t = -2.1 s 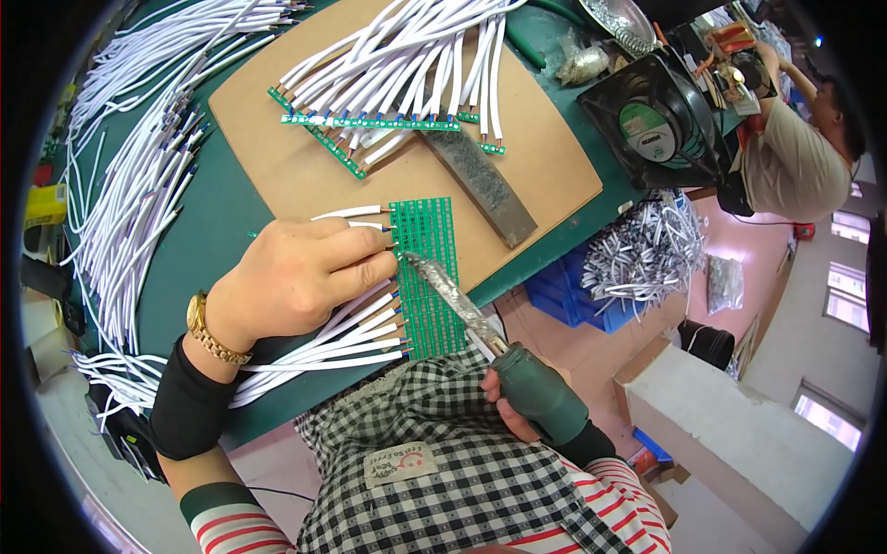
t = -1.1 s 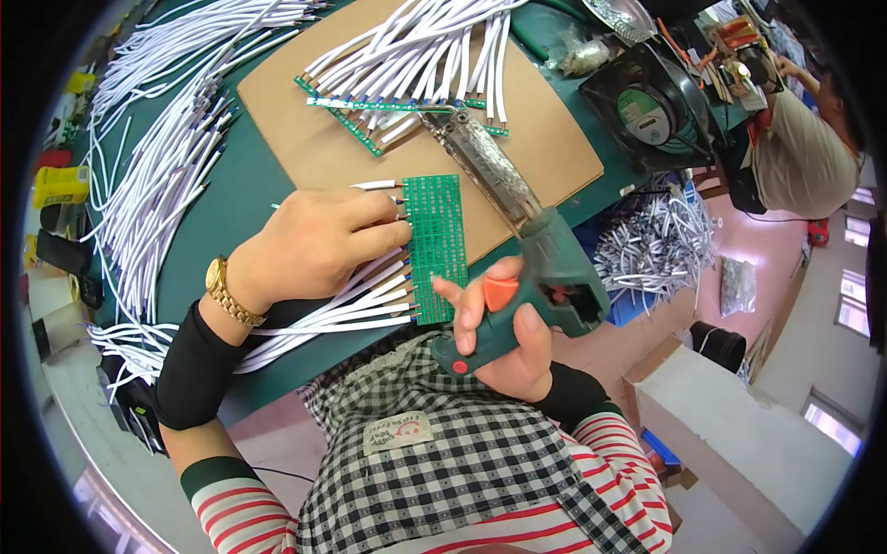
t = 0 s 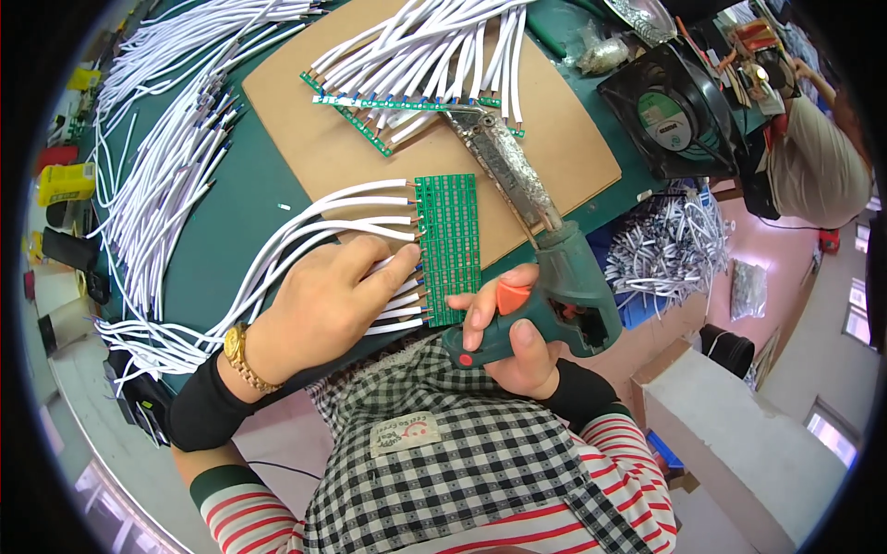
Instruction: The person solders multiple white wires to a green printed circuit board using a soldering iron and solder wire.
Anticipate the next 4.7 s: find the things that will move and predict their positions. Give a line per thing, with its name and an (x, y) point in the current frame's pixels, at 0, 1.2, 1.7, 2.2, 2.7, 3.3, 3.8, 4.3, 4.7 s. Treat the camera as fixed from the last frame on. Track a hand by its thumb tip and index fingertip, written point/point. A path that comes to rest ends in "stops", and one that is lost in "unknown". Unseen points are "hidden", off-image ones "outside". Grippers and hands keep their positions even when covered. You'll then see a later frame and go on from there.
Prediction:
green soldering gun: (565, 263) (542, 377) (564, 379) (566, 376) (570, 379) (565, 383) (560, 391) (564, 386) (569, 382)
green circuit board panel with white wires: (448, 249) (449, 250) (448, 251) (448, 252) (449, 251) (447, 250) (449, 250) (444, 242) (441, 230)
left hand: (382, 287)/(412, 253) (378, 285)/(413, 250) (392, 289)/(411, 251) (380, 289)/(412, 247) (378, 286)/(411, 246) (387, 281)/(406, 245) (375, 300)/(378, 283) (367, 284)/(368, 268) (387, 263)/(393, 240)
right hand: (524, 331)/(506, 271) (506, 393)/(510, 364) (517, 392)/(518, 366) (522, 400)/(520, 374) (534, 378)/(526, 372) (520, 394)/(524, 373) (526, 389)/(526, 379) (524, 376)/(527, 366) (516, 396)/(515, 370)

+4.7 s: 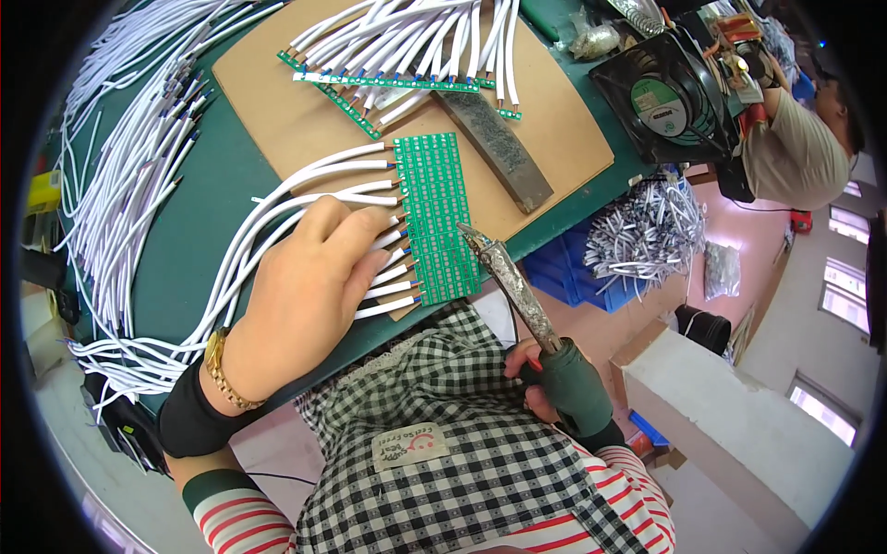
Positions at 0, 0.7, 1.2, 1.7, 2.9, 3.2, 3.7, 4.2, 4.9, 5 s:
green soldering gun: (568, 371) (562, 357) (550, 356) (532, 363) (556, 280) (555, 271) (548, 271) (549, 253) (570, 302) (560, 337)
left hand: (376, 257)/(383, 231) (377, 251)/(398, 230) (381, 273)/(404, 244) (376, 278)/(403, 245) (367, 294)/(390, 262) (381, 301)/(390, 267) (390, 280)/(392, 269) (379, 281)/(394, 251) (372, 281)/(402, 254) (358, 280)/(401, 251)
right hand: (514, 389)/(512, 362) (522, 385)/(515, 339) (510, 383)/(505, 360) (502, 378)/(500, 360) (528, 355)/(486, 298) (525, 347)/(488, 286) (515, 345)/(485, 280) (517, 326)/(480, 259) (528, 372)/(501, 300) (501, 374)/(497, 333)

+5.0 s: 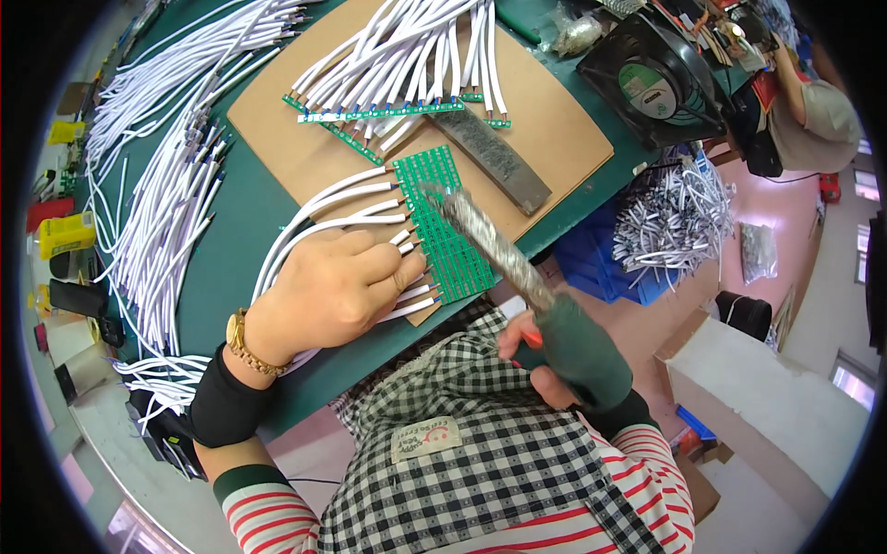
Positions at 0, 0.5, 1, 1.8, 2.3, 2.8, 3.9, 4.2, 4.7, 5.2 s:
green soldering gun: (572, 332) (567, 366) (561, 367) (585, 359) (593, 347) (594, 344) (544, 223) (546, 217) (551, 219) (588, 350)
green circuit board panel with white wires: (443, 226) (443, 224) (443, 222) (441, 223) (443, 225) (442, 225) (429, 208) stops
left hand: (380, 291)/(416, 261) (387, 287)/(418, 257) (391, 286)/(416, 260) (386, 290)/(406, 258) (387, 290)/(409, 257) (404, 299)/(406, 278) (399, 278)/(393, 267) (402, 285)/(419, 257) (398, 293)/(412, 257) (390, 298)/(413, 260)
right hand: (517, 372)/(511, 333) (538, 365)/(532, 362) (530, 390)/(530, 364) (541, 384)/(540, 355) (555, 367)/(550, 344) (557, 368)/(549, 339) (532, 294)/(483, 245) (529, 296)/(478, 245) (533, 298)/(479, 244) (543, 387)/(532, 349)

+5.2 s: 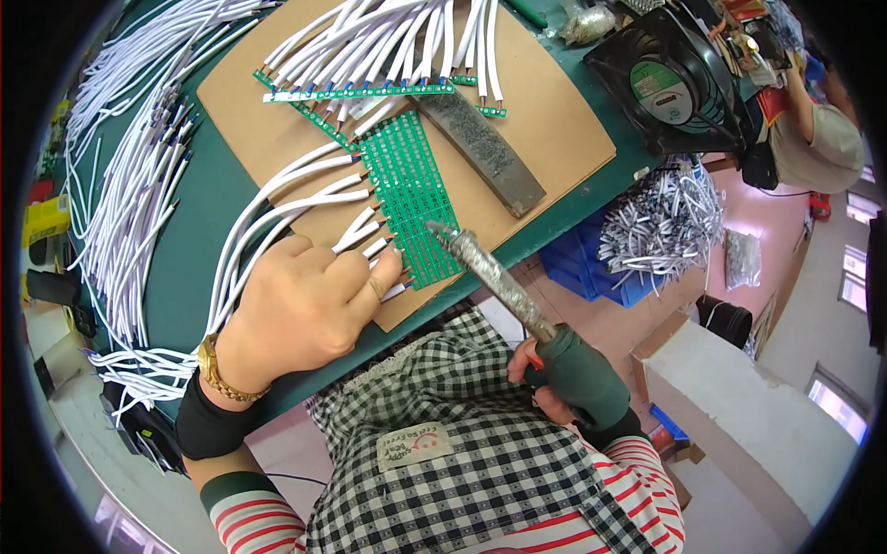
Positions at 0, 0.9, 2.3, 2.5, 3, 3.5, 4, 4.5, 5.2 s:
green soldering gun: (571, 360) (530, 373) (588, 339) (574, 334) (581, 342) (586, 338) (579, 357) (557, 356) (590, 359)
left hand: (362, 300)/(389, 259) (367, 293)/(390, 255) (375, 307)/(378, 277) (381, 289)/(373, 282) (379, 282)/(375, 279) stops
right hand: (522, 395)/(512, 355) (503, 393)/(504, 369) (551, 377)/(534, 338) (532, 378)/(517, 340) (546, 391)/(526, 328) (551, 388)/(529, 327) (543, 403)/(528, 350) (527, 387)/(514, 363) (550, 381)/(538, 357)

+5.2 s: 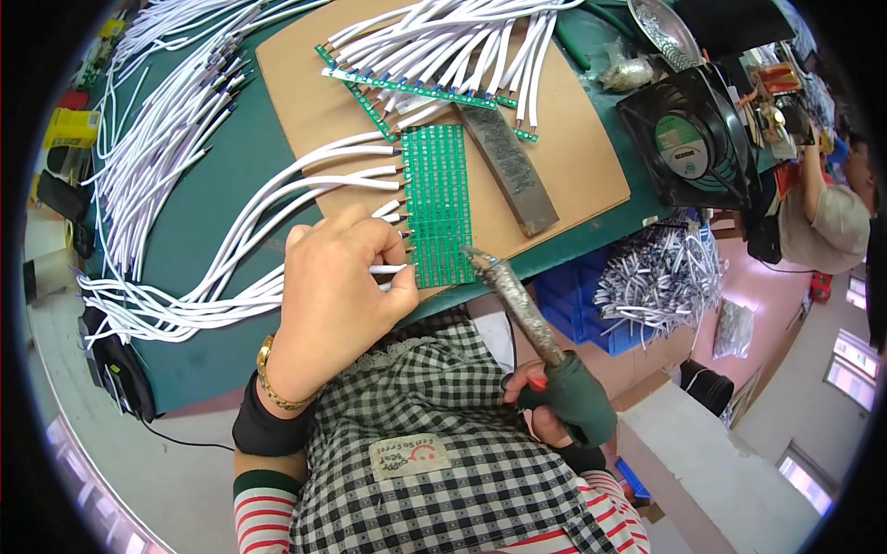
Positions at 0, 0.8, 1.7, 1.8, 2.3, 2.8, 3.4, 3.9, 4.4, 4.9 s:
green soldering gun: (572, 388) (585, 377) (557, 374) (557, 349) (569, 359) (563, 406) (530, 410) (528, 411) (543, 417) (531, 410)
left hand: (393, 272)/(379, 265) (380, 298)/(382, 285) (394, 292)/(406, 277) (398, 295)/(411, 277) (385, 302)/(413, 280) (391, 304)/(413, 285) (384, 298)/(406, 282) (385, 295)/(407, 280) unknown
right hand: (530, 403)/(522, 377) (541, 407)/(534, 365) (512, 411)/(506, 346) (507, 406)/(495, 334) (530, 400)/(512, 343) (520, 421)/(513, 385) (494, 420)/(494, 398) (492, 429)/(496, 406) (499, 429)/(501, 402) (495, 419)/(495, 399)

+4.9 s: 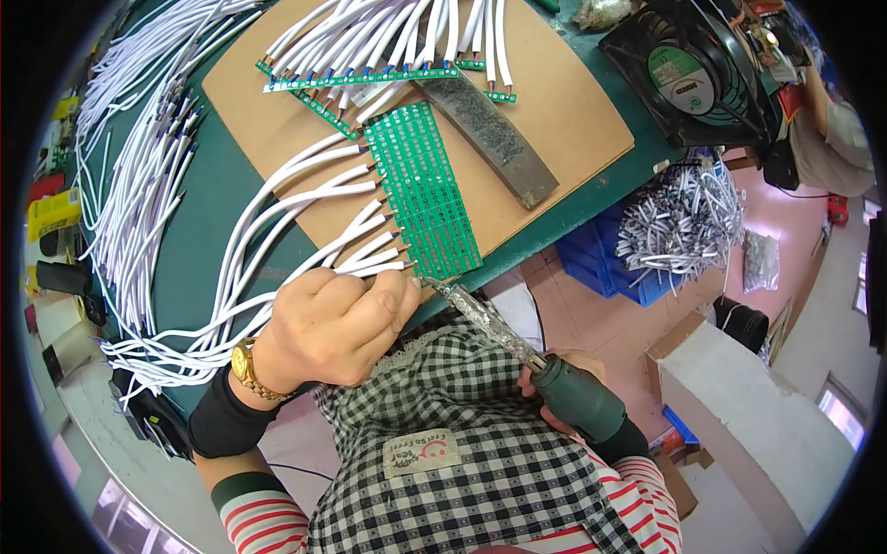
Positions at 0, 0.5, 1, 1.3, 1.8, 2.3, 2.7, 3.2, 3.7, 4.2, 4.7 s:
green soldering gun: (565, 386) (600, 386) (596, 376) (606, 360) (620, 345) (737, 305) (831, 174) (741, 77) (717, 52) (757, 37) (757, 37)
green circuit board panel with white wires: (423, 194) (423, 194) (426, 193) (426, 191) (427, 195) (434, 194) (387, 210) (398, 120) (413, 141) (489, 232) (512, 326)
left hand: (387, 297)/(403, 281) (389, 299)/(406, 281) (390, 302)/(405, 282) (396, 299)/(407, 281) (395, 301)/(403, 272) (334, 300)/(293, 194) (293, 293)/(273, 275) (299, 233)/(287, 183) (316, 285)/(294, 229) (330, 296)/(291, 268) (358, 331)/(344, 308)
right hand: (529, 401)/(526, 380) (541, 397)/(543, 373) (549, 403)/(548, 355) (567, 395)/(557, 345) (586, 385)/(574, 326) (706, 334)/(701, 275) (824, 188)/(802, 149) (731, 56)/(706, 46) (714, 63)/(713, 82) (544, 144)/(497, 30) (487, 277)/(474, 245)

